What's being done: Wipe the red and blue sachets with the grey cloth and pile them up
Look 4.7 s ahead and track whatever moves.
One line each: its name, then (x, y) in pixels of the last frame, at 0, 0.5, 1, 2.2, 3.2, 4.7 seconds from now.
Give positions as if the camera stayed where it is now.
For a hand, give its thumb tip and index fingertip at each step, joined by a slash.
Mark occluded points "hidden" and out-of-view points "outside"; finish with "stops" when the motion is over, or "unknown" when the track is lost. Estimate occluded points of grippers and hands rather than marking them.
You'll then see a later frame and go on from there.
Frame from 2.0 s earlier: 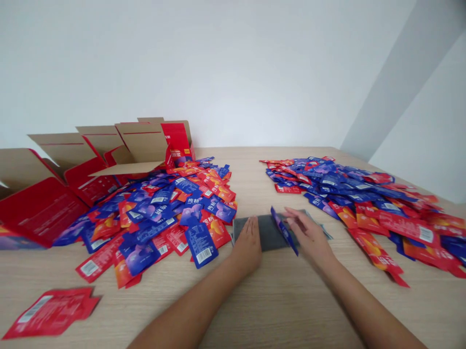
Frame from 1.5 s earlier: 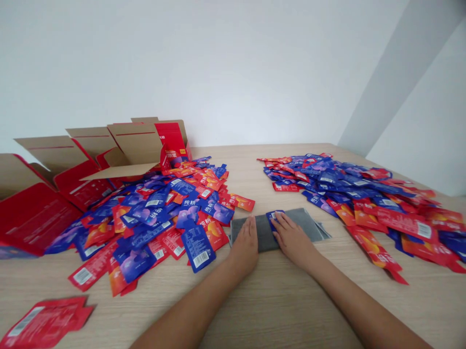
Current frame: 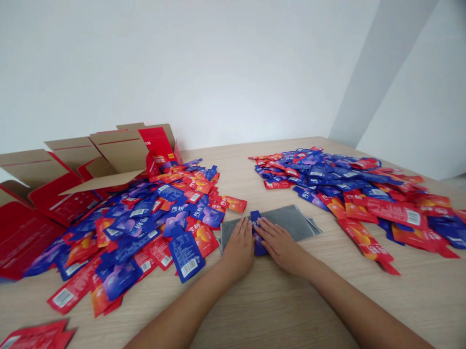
blue sachet: (259, 235) (263, 224) (272, 221) hidden hidden hidden
blue sachet: (311, 198) (311, 198) (311, 198) (311, 198) (303, 193) (256, 242)
left hand: (252, 237)/(253, 223) (254, 239)/(252, 221) (249, 239)/(251, 220) (206, 191)/(207, 191) (264, 242)/(260, 225) (244, 236)/(244, 211)
right hand: (262, 240)/(252, 227) (270, 226)/(265, 215) (262, 238)/(253, 227) (280, 211)/(272, 209) (307, 193)/(304, 190) (254, 244)/(247, 231)

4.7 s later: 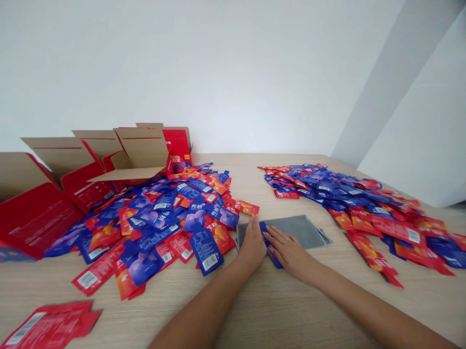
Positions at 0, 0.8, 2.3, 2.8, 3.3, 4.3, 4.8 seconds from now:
blue sachet: (272, 244) (270, 231) hidden hidden hidden hidden hidden
blue sachet: hidden hidden hidden hidden (308, 190) (287, 230) (266, 233)
left hand: (258, 238)/(258, 215) (257, 240)/(259, 217) (265, 240)/(265, 222) (266, 239)/(266, 221) (265, 238)/(265, 220) (259, 243)/(263, 217) (259, 239)/(260, 217)
right hand: (270, 246)/(261, 234) (273, 240)/(265, 226) (264, 183)/(266, 182) unknown

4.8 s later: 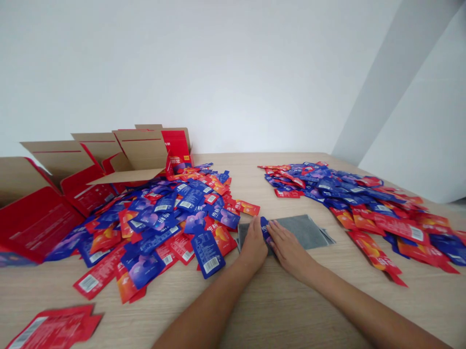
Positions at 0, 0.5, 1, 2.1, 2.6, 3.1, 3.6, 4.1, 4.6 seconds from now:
blue sachet: (267, 234) (281, 233) (282, 220) (284, 213) (203, 223) stops
red sachet: (375, 255) (375, 255) (375, 255) (375, 255) (375, 255) (369, 244) (317, 220) (285, 224) (300, 219)
right hand: (271, 243)/(263, 227) (285, 247)/(280, 232) (287, 229)/(279, 220) (285, 212)/(283, 203) (238, 188)/(241, 174) (361, 244)/(367, 233) (317, 233)/(304, 211) (282, 238)/(272, 227) (295, 228)/(288, 210)

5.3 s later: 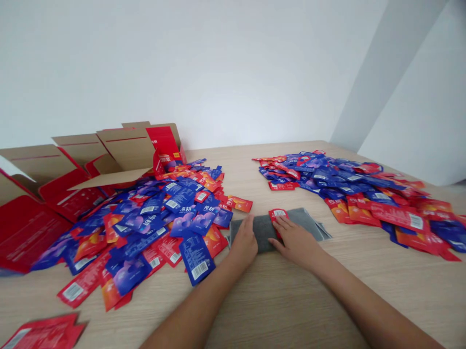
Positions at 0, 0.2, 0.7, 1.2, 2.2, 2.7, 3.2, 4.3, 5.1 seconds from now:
grey cloth: (274, 231) (274, 231) (274, 231) (274, 231) (274, 231) (274, 231) (274, 231) (282, 244) (281, 244)
red sachet: (280, 222) (266, 234) (271, 225) (271, 229) (266, 228) (266, 229) hidden (167, 193) (167, 193)
left hand: (249, 235)/(254, 215) (250, 235)/(255, 215) (255, 231)/(259, 218) (264, 229)/(264, 243) (267, 234)/(258, 214) (266, 236)/(263, 214) unknown
right hand: (271, 238)/(271, 223) (269, 259)/(257, 236) (279, 231)/(264, 223) (272, 231)/(263, 215) (276, 238)/(266, 208) (277, 239)/(267, 209) (272, 235)/(261, 217) (275, 228)/(269, 221) (263, 193)/(267, 184)

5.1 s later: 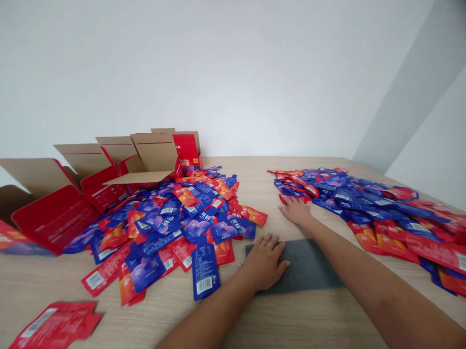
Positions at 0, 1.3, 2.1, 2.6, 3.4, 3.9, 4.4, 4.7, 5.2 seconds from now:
red sachet: (294, 200) (300, 217) (301, 254) (316, 254) (297, 258) (304, 249) (293, 247) (301, 243) (291, 262)
left hand: (289, 263)/(286, 244) (268, 249)/(276, 246) (264, 248)/(272, 245) (266, 248)/(272, 244) (268, 247)/(272, 240) (267, 248)/(271, 237) (268, 247)/(271, 238) (267, 247)/(271, 237) (264, 246)/(270, 243)
right hand: (279, 207)/(283, 198) (300, 218)/(297, 217) (301, 258)/(291, 246) (318, 257)/(304, 248) (297, 261)/(287, 253) (300, 256)/(289, 239) (288, 264)/(281, 253) (305, 262)/(294, 259) (289, 280)/(277, 253)

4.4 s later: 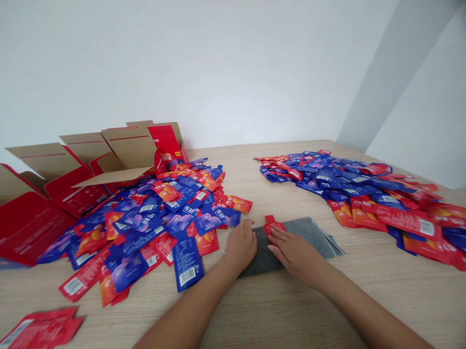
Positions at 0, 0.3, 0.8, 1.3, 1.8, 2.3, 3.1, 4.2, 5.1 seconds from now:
red sachet: (275, 231) (282, 227) (269, 246) (266, 241) (271, 229) (270, 245) (251, 226) hidden hidden
left hand: (252, 233)/(255, 224) (251, 234)/(255, 224) (248, 233)/(253, 229) (246, 234)/(255, 233) (245, 235)/(254, 229) (245, 234)/(252, 228) (239, 216)/(237, 204) (273, 255)/(274, 234) (260, 242)/(260, 226)
right hand: (270, 248)/(265, 238) (286, 244)/(276, 242) (268, 262)/(256, 239) (264, 263)/(256, 242) (285, 252)/(270, 252) (276, 258)/(259, 249) (274, 235)/(268, 220) (287, 203)/(282, 194) (282, 178)/(278, 177)

